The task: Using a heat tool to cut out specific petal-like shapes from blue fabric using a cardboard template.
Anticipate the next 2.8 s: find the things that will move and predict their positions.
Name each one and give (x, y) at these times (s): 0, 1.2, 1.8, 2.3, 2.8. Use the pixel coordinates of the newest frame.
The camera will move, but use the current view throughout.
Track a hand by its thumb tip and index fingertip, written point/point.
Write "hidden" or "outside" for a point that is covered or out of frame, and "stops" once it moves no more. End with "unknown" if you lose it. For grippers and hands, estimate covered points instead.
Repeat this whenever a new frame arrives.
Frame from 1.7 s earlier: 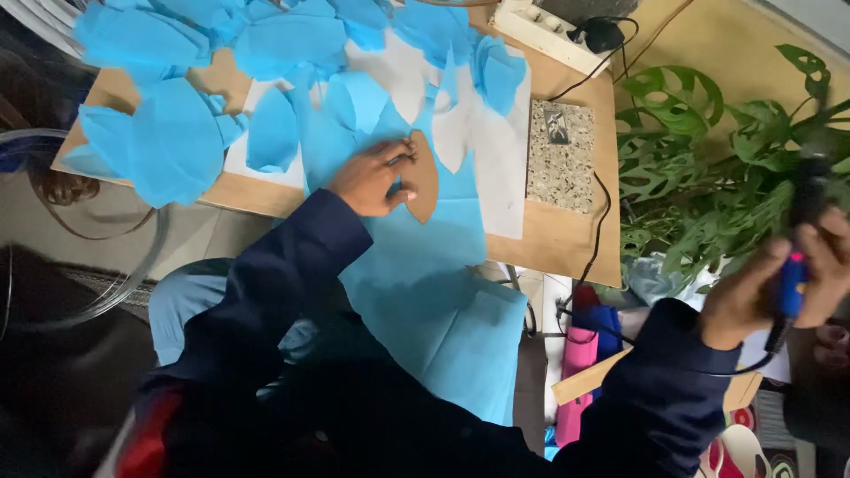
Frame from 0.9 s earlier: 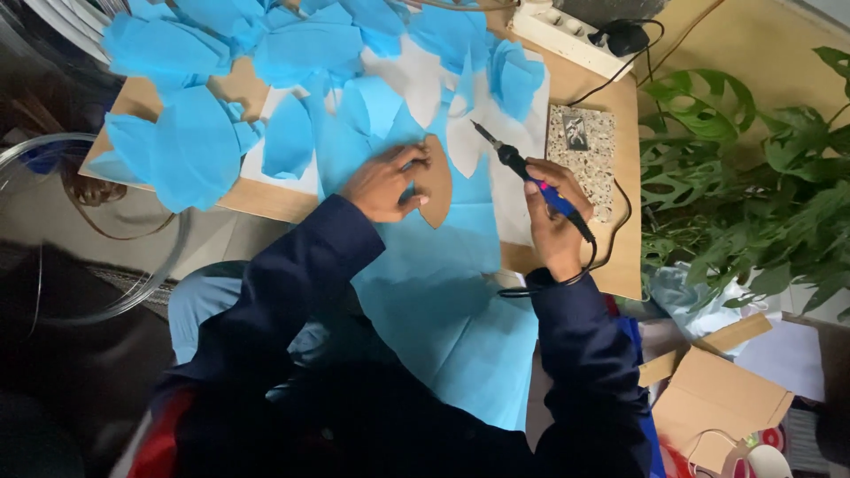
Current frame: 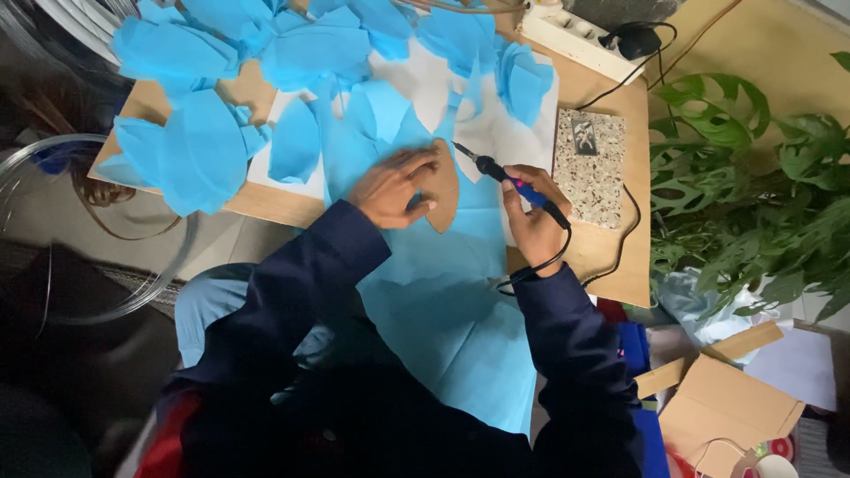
blue and black soldering iron: (510, 179) (597, 161) stops
left hand: (435, 203)/(431, 176) (439, 200)/(443, 166) (438, 203)/(438, 168) (433, 200)/(441, 173) (439, 187)/(450, 150)
right hand: (506, 179)/(506, 172) (614, 181)/(587, 169) (651, 119)/(650, 123) outside outside

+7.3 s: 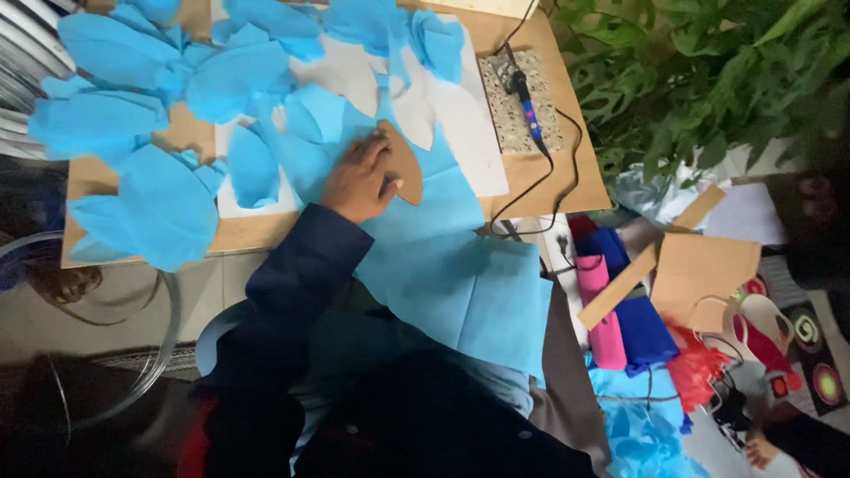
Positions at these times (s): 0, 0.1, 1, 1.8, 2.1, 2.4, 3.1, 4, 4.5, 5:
blue and black soldering iron: (526, 102) (526, 102) (528, 100) (565, 98) (558, 111) (484, 137) (454, 135) (471, 117) (458, 112) (446, 113)

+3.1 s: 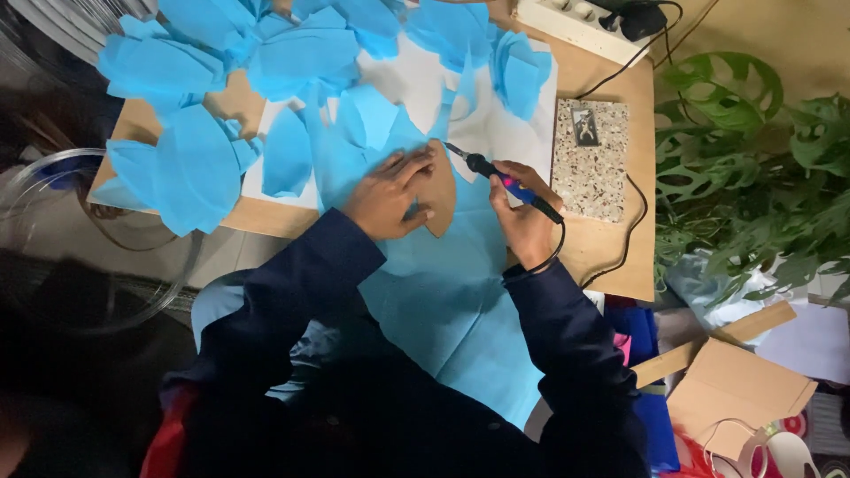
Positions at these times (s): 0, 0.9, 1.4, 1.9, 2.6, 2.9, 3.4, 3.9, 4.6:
blue and black soldering iron: (502, 177) (527, 163) (515, 153) (502, 149) (496, 149) (493, 155) (490, 182) (483, 207) (464, 246)
left hand: (437, 213)/(430, 175) (442, 193)/(432, 157) (437, 194)/(433, 156) (435, 195)/(430, 158) (434, 195)/(432, 157) (434, 194)/(433, 159) (436, 201)/(434, 157) stops
right hand: (494, 174)/(495, 168) (524, 160)/(525, 155) (512, 151)/(515, 145) (499, 146)/(499, 140) (491, 145)/(489, 140) (486, 149)/(485, 143) (483, 178)/(483, 170) (477, 204)/(479, 198) (452, 240)/(456, 234)

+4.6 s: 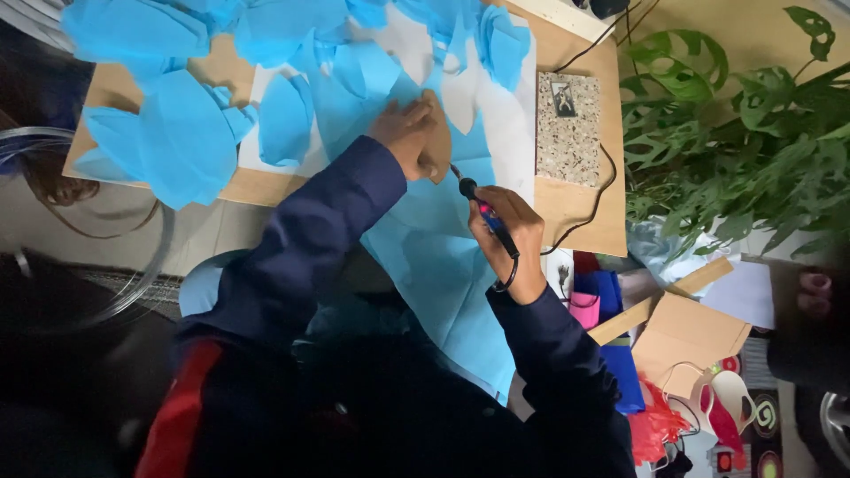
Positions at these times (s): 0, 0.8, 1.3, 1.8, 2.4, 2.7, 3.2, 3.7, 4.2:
blue and black soldering iron: (482, 206) (471, 224) (469, 228) (537, 125) (507, 80) (504, 76) (506, 75) (506, 73) (495, 67)
right hand: (470, 202)/(473, 195) (461, 219)/(464, 215) (458, 224)/(460, 219) (531, 122)/(533, 119) (507, 76)/(504, 73) (503, 70)/(500, 68) (503, 72)/(503, 71) (501, 70)/(503, 69) (489, 66)/(489, 66)

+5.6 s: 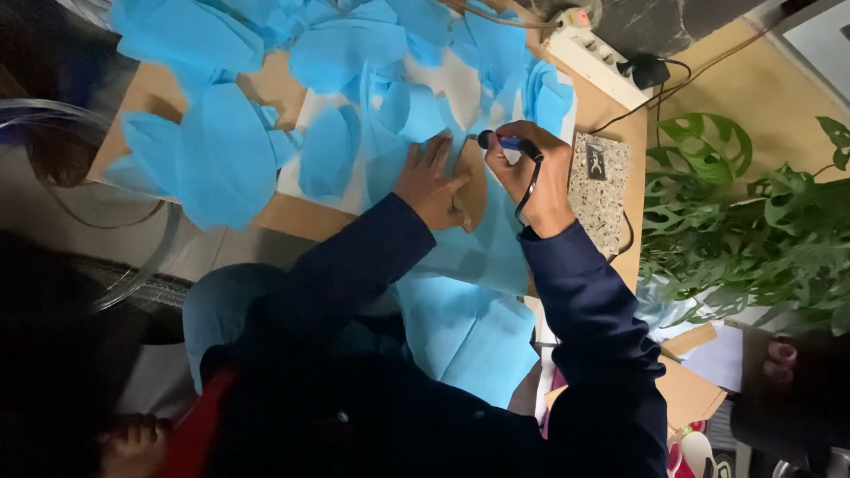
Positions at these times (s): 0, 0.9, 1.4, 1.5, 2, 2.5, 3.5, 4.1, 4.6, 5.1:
blue and black soldering iron: (502, 142) (494, 164) (495, 147) (496, 145) (494, 145) (493, 164) (504, 242) (486, 236) (503, 247) (516, 268)
left hand: (466, 211)/(468, 175) (472, 208)/(475, 161) (466, 218)/(474, 174) (465, 219)/(475, 174) (477, 200)/(475, 162) (467, 210)/(471, 167) (444, 194)/(471, 164) stops
right hand: (498, 129)/(500, 133) (495, 155)/(493, 163) (496, 139)/(493, 148) (495, 135)/(493, 142) (487, 132)/(494, 144) (493, 152)/(491, 162) (499, 232)/(502, 230) (477, 225)/(483, 224) (497, 237)/(500, 236) (505, 258)/(508, 256)

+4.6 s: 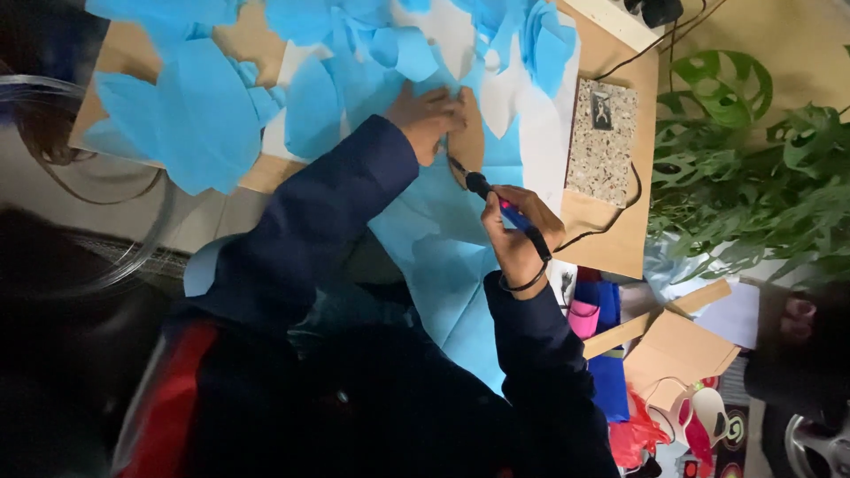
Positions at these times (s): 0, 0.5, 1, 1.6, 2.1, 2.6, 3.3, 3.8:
blue and black soldering iron: (499, 202) (513, 223) (527, 233) (542, 238) (545, 242) (544, 238) (515, 228) (502, 239)
left hand: (440, 146)/(466, 124) (438, 149)/(460, 124) (440, 160)/(463, 122) (439, 174)/(462, 123) (437, 174)/(463, 123) (455, 162)/(464, 119) (458, 171)/(463, 119) (460, 168)/(465, 120)
right hand: (492, 192)/(496, 191) (501, 214)/(505, 212) (516, 225)/(522, 222) (530, 228)/(535, 225) (537, 232)/(539, 231) (536, 229)/(540, 226) (506, 219)/(512, 220) (492, 230)/(501, 230)

